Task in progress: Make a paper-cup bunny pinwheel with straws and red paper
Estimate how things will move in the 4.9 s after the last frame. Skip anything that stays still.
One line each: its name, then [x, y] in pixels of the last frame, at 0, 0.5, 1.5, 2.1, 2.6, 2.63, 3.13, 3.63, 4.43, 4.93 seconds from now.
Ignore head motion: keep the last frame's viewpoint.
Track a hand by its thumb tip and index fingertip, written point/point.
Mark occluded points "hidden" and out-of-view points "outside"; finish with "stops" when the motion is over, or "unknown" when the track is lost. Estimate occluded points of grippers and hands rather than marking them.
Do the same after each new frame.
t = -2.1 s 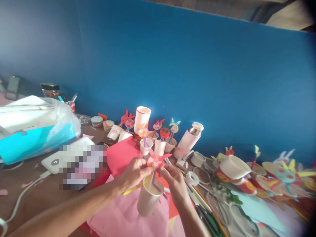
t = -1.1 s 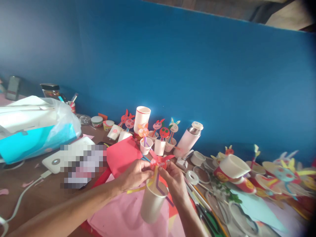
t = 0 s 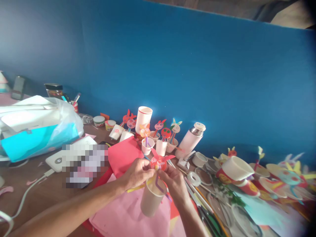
paper cup with straws and red paper bunny: [154, 190] [154, 191] [154, 191] [154, 192] [154, 193] [154, 194] [156, 198] [156, 198] stops
left hand: [155, 171]/[152, 175] [155, 169]/[150, 174] [156, 171]/[151, 175] [156, 168]/[153, 175] [155, 167]/[153, 174] [155, 167]/[153, 174] [150, 166]/[150, 169] [150, 167]/[147, 171] [150, 167]/[146, 171] [151, 169]/[150, 173]
right hand: [158, 169]/[156, 170] [163, 166]/[161, 174] [158, 169]/[157, 171] [159, 170]/[158, 171] [159, 170]/[158, 173] [159, 170]/[158, 174] [158, 177]/[162, 182] [159, 180]/[163, 186] [163, 178]/[163, 186] [168, 182]/[174, 193]

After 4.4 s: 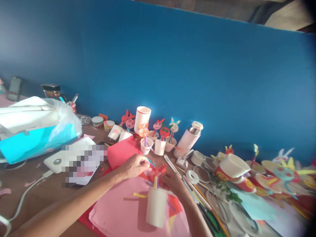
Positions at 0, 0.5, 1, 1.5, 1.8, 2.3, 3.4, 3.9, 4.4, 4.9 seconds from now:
paper cup with straws and red paper bunny: [157, 199] [155, 198] [155, 198] [155, 206] [153, 209] [158, 212] [155, 206] stops
roll of clear tape: [192, 176] [192, 176] [192, 176] [192, 176] [192, 176] [192, 176] [192, 176] [193, 177] [184, 166] [158, 175]
left hand: [148, 166]/[145, 170] [149, 167]/[148, 171] [150, 169]/[148, 173] [152, 171]/[147, 175] [152, 171]/[147, 175] [153, 171]/[148, 176] [153, 168]/[150, 175] [151, 157]/[147, 166] [154, 159]/[152, 168] [158, 172]/[156, 173]
right hand: [162, 177]/[162, 184] [167, 180]/[173, 190] [166, 178]/[166, 185] [169, 185]/[172, 193] [168, 184]/[171, 195] [170, 186]/[170, 196] [206, 189]/[203, 188] [194, 182]/[191, 178] [189, 169]/[185, 171] [164, 171]/[162, 174]

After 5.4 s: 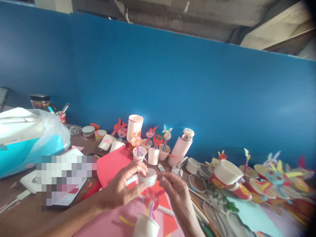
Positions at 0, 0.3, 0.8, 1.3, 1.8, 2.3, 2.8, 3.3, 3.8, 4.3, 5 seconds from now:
left hand: [147, 183]/[145, 180] [147, 187]/[146, 184] [149, 189]/[149, 185] [147, 184]/[146, 180] [143, 178]/[146, 177] [143, 174]/[146, 174] [140, 168]/[145, 168] [139, 165]/[145, 165] unknown
right hand: [161, 177]/[157, 178] [161, 180]/[156, 177] [162, 183]/[158, 185] [164, 177]/[161, 182] [182, 170]/[179, 180] [186, 169]/[185, 179] [185, 174]/[183, 175] [188, 178]/[185, 178] [185, 175]/[185, 176] [189, 170]/[190, 178] [194, 172]/[194, 179]

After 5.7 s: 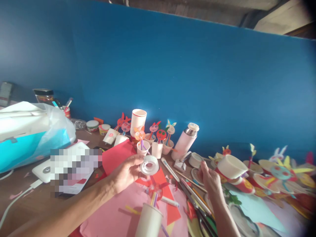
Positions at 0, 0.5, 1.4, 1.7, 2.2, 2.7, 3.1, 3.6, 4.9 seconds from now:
roll of clear tape: [149, 165] [149, 165] [149, 164] [151, 166] [153, 175] [150, 170] [151, 171] [153, 175] [154, 176]
left hand: [144, 159]/[148, 159] [143, 159]/[148, 159] [144, 158]/[148, 156] [145, 161]/[149, 160] [149, 167]/[154, 171] [151, 180]/[154, 174] [152, 181]/[157, 175] [155, 185]/[156, 182] [151, 168]/[157, 173]
right hand: [201, 163]/[201, 178] [199, 166]/[195, 165] [200, 161]/[198, 176] [177, 168]/[174, 166] [159, 180]/[157, 173] [165, 175]/[160, 172] [164, 177]/[159, 177] [166, 180]/[164, 185] [169, 176]/[165, 172]

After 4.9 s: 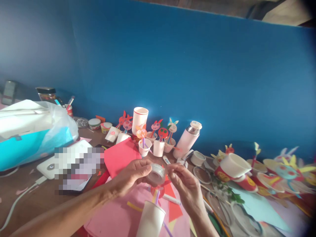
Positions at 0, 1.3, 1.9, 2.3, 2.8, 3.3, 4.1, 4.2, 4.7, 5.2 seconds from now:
roll of clear tape: [157, 174] [161, 190] [162, 196] [161, 187] [160, 192] [158, 201] [155, 197] [154, 193] [151, 179] [149, 172]
left hand: [153, 166]/[160, 171] [163, 208]/[165, 172] [169, 202]/[167, 189] [163, 204]/[164, 168] [162, 191]/[164, 177] [161, 189]/[161, 188] [155, 182]/[155, 187] [153, 178]/[152, 184] [150, 162]/[148, 170] [147, 161]/[143, 168]
right hand: [171, 174]/[167, 170] [173, 178]/[169, 178] [176, 175]/[172, 177] [172, 177]/[168, 175] [168, 178]/[164, 179] [164, 179]/[161, 183] [161, 180]/[153, 173] [161, 180]/[153, 170] [189, 183]/[182, 176] [212, 221]/[208, 212]

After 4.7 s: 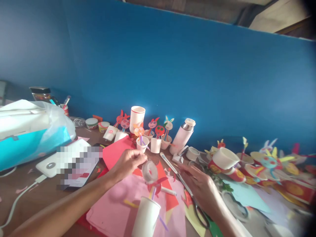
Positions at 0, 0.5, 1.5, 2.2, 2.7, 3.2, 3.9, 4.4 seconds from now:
roll of clear tape: [150, 172] [147, 166] [152, 159] [159, 168] [160, 167] [162, 165] [164, 164] [162, 169]
black-handled scissors: [193, 201] [197, 202] hidden [169, 169] [174, 166] [177, 167] stops
left hand: [148, 156]/[146, 164] [145, 156]/[142, 163] [148, 150]/[148, 155] [152, 158]/[153, 166] [153, 158]/[152, 169] [155, 160]/[156, 165] [154, 162]/[156, 164] [155, 164]/[152, 167]
right hand: [184, 174]/[178, 168] [206, 209]/[202, 201] unknown

